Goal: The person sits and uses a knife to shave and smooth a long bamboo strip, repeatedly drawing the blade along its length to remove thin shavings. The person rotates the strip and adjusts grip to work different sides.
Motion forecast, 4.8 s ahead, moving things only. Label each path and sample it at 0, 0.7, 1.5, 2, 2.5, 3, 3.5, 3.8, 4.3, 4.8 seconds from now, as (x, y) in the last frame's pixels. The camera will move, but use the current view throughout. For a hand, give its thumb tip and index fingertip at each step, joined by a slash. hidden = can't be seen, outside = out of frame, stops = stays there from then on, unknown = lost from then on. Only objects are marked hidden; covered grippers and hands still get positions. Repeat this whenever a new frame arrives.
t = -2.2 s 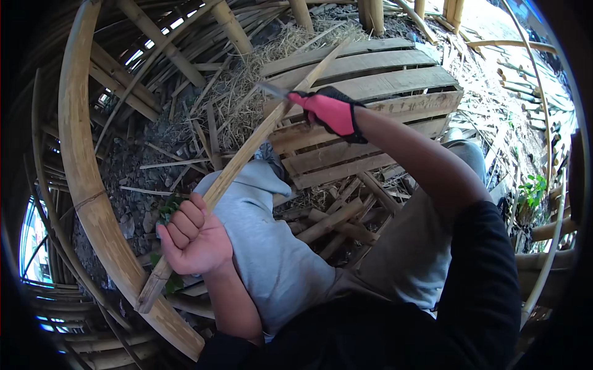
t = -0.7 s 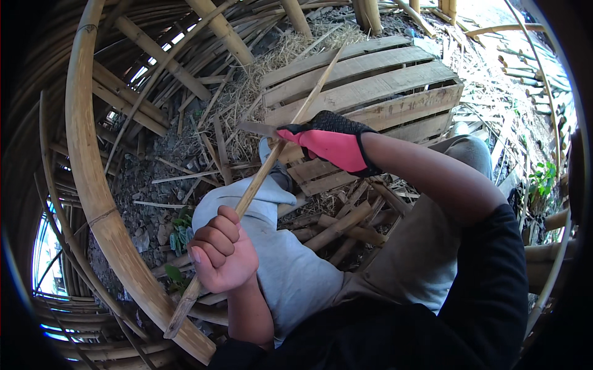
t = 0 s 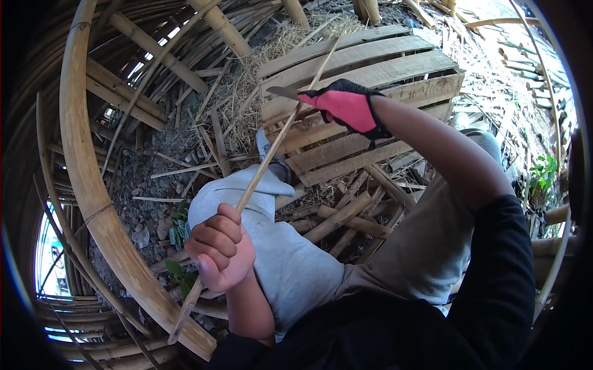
long bamboo strip: (255, 183) (260, 186) (259, 185) (257, 176) (259, 182) (260, 183) (259, 184) (257, 181) (280, 177) (297, 145)
knife with pink handle: (299, 96) (298, 99) (307, 91) (294, 111) (278, 128) (259, 166) (305, 107) (294, 103) (280, 147) (303, 106)
left hand: (210, 260)/(227, 265) (214, 271)/(229, 270) (206, 270)/(225, 272) (196, 257)/(219, 265) (204, 261)/(223, 268) (210, 262)/(227, 267) (207, 257)/(225, 265) (199, 260)/(224, 264) (260, 264)/(242, 214) (249, 204)/(283, 203)
right hand: (307, 99)/(334, 119) (304, 93)/(330, 117) (306, 92)/(334, 119) (297, 107)/(315, 134) (287, 123)/(307, 146) (273, 162)/(291, 176) (297, 131)/(310, 156) (297, 131)/(295, 142) (284, 156)/(292, 146) (311, 104)/(313, 102)

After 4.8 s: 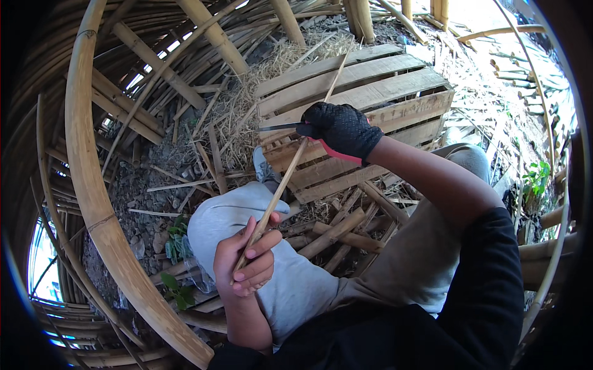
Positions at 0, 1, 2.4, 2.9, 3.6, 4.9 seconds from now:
long bamboo strip: (293, 165) (293, 179) (301, 165) (293, 163) (288, 164) (290, 174)
knife with pink handle: (298, 127) (291, 165) (319, 110) (308, 121) (300, 125) (277, 170)
left hand: (248, 219)/(280, 218) (265, 219)/(280, 226) (262, 222)/(281, 232) (257, 223)/(270, 224) (256, 222)/(267, 224) (262, 220)/(275, 226)
right hand: (306, 125)/(308, 123) (304, 154)/(324, 166) (311, 119)/(334, 138) (305, 127)/(333, 152) (295, 130)/(317, 158) (306, 166)/(293, 155)

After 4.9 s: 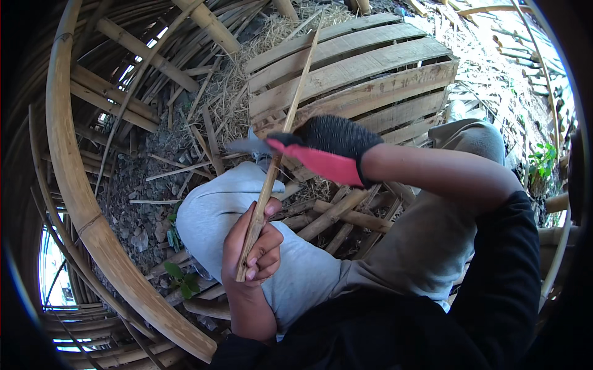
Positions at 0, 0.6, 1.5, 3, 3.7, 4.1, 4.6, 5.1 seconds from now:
long bamboo strip: (283, 150) (280, 149) (315, 74) (219, 152) (229, 175) (228, 183) (246, 170) (225, 173)
knife with pink handle: (270, 146) (276, 135) (304, 108) (345, 64) (295, 97) (297, 102) (281, 121) (313, 82)
left hand: (254, 202)/(267, 210) (255, 200)/(270, 207) (308, 207)/(317, 205) (63, 289)/(138, 264) (141, 295)/(176, 268) (149, 325)/(172, 283) (200, 324)/(230, 248) (135, 251)/(180, 246)
right hand: (301, 140)/(287, 128) (287, 142)/(284, 140) (313, 103)/(315, 114) (341, 83)/(333, 66) (306, 107)/(308, 108) (298, 124)/(296, 91) (287, 135)/(295, 114) (313, 96)/(316, 102)

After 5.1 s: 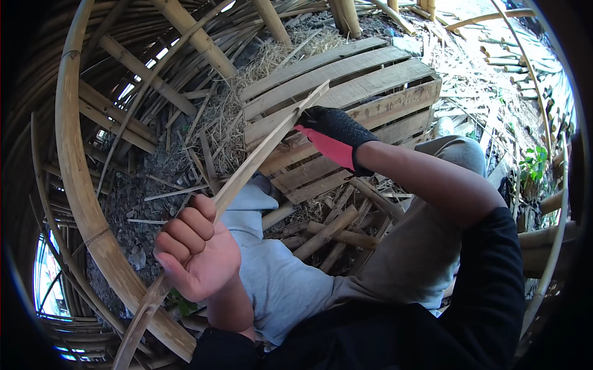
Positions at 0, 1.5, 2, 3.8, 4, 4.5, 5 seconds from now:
long bamboo strip: (225, 197) (196, 196) (192, 199) (190, 201) (200, 202) (224, 202) (221, 204)
knife with pink handle: (301, 113) (325, 82) (298, 119) (305, 111) (307, 81) (290, 135) (316, 91)
left hand: (149, 259)/(186, 258) (138, 285)/(178, 266) (165, 287)/(190, 263) (139, 263)/(172, 261) (134, 257)/(173, 259) (148, 272)/(186, 268) (146, 267)/(191, 269)
right hand: (302, 126)/(305, 131) (325, 86)/(327, 82) (316, 120)/(291, 117) (316, 110)/(303, 101) (318, 95)/(309, 81) (292, 152)/(298, 146) (306, 86)/(304, 92)

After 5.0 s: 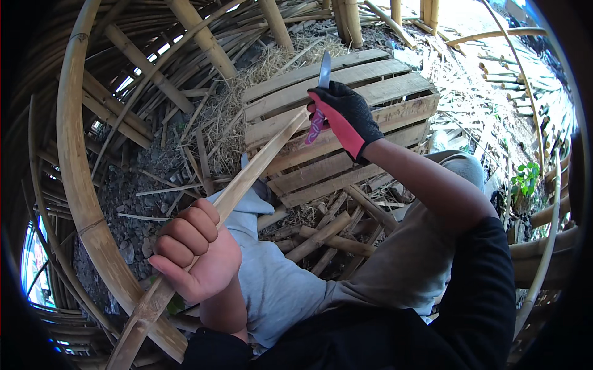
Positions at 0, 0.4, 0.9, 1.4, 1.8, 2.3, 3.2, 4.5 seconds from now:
knife with pink handle: (321, 97) (319, 81) (317, 81) (316, 80) (307, 90) (312, 77) (307, 84) (312, 80)
right hand: (312, 92)/(309, 98) (317, 70)/(313, 72) (308, 75)/(305, 76) (302, 83)/(298, 84) (292, 90)/(290, 95) (295, 81)/(292, 82) (292, 88)/(289, 91) (296, 88)/(288, 92)

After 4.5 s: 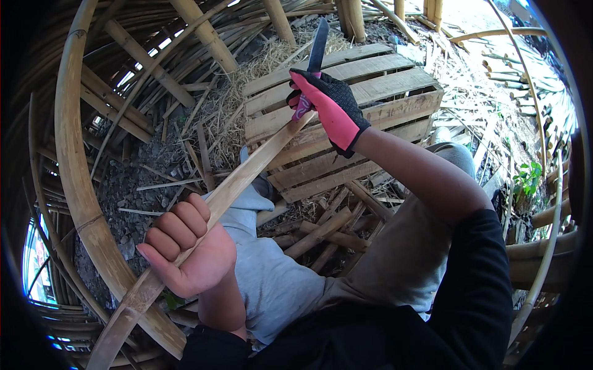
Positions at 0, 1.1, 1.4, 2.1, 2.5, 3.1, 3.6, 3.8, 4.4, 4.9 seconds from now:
long bamboo strip: (222, 199) (236, 205) (240, 211) (220, 203) (219, 204) stops
knife with pink handle: (312, 74) (271, 163) (265, 171) (279, 144) (275, 144) (300, 113) (271, 154) (270, 159) (317, 130) (309, 137)
left hand: (140, 246)/(177, 259) (163, 279)/(198, 277) (187, 302)/(212, 282) (146, 261)/(188, 270) (141, 264)/(183, 270) (145, 269)/(184, 271) (127, 251)/(167, 266) (133, 228)/(168, 250) (135, 227)/(170, 250) (137, 231)/(170, 253)
right hand: (295, 81)/(288, 85) (284, 163)/(282, 154) (296, 171)/(287, 159) (300, 155)/(282, 143) (293, 148)/(275, 138) (304, 127)/(296, 120) (283, 166)/(279, 159) (288, 166)/(302, 162) (322, 136)/(319, 136) (333, 141)/(324, 134)

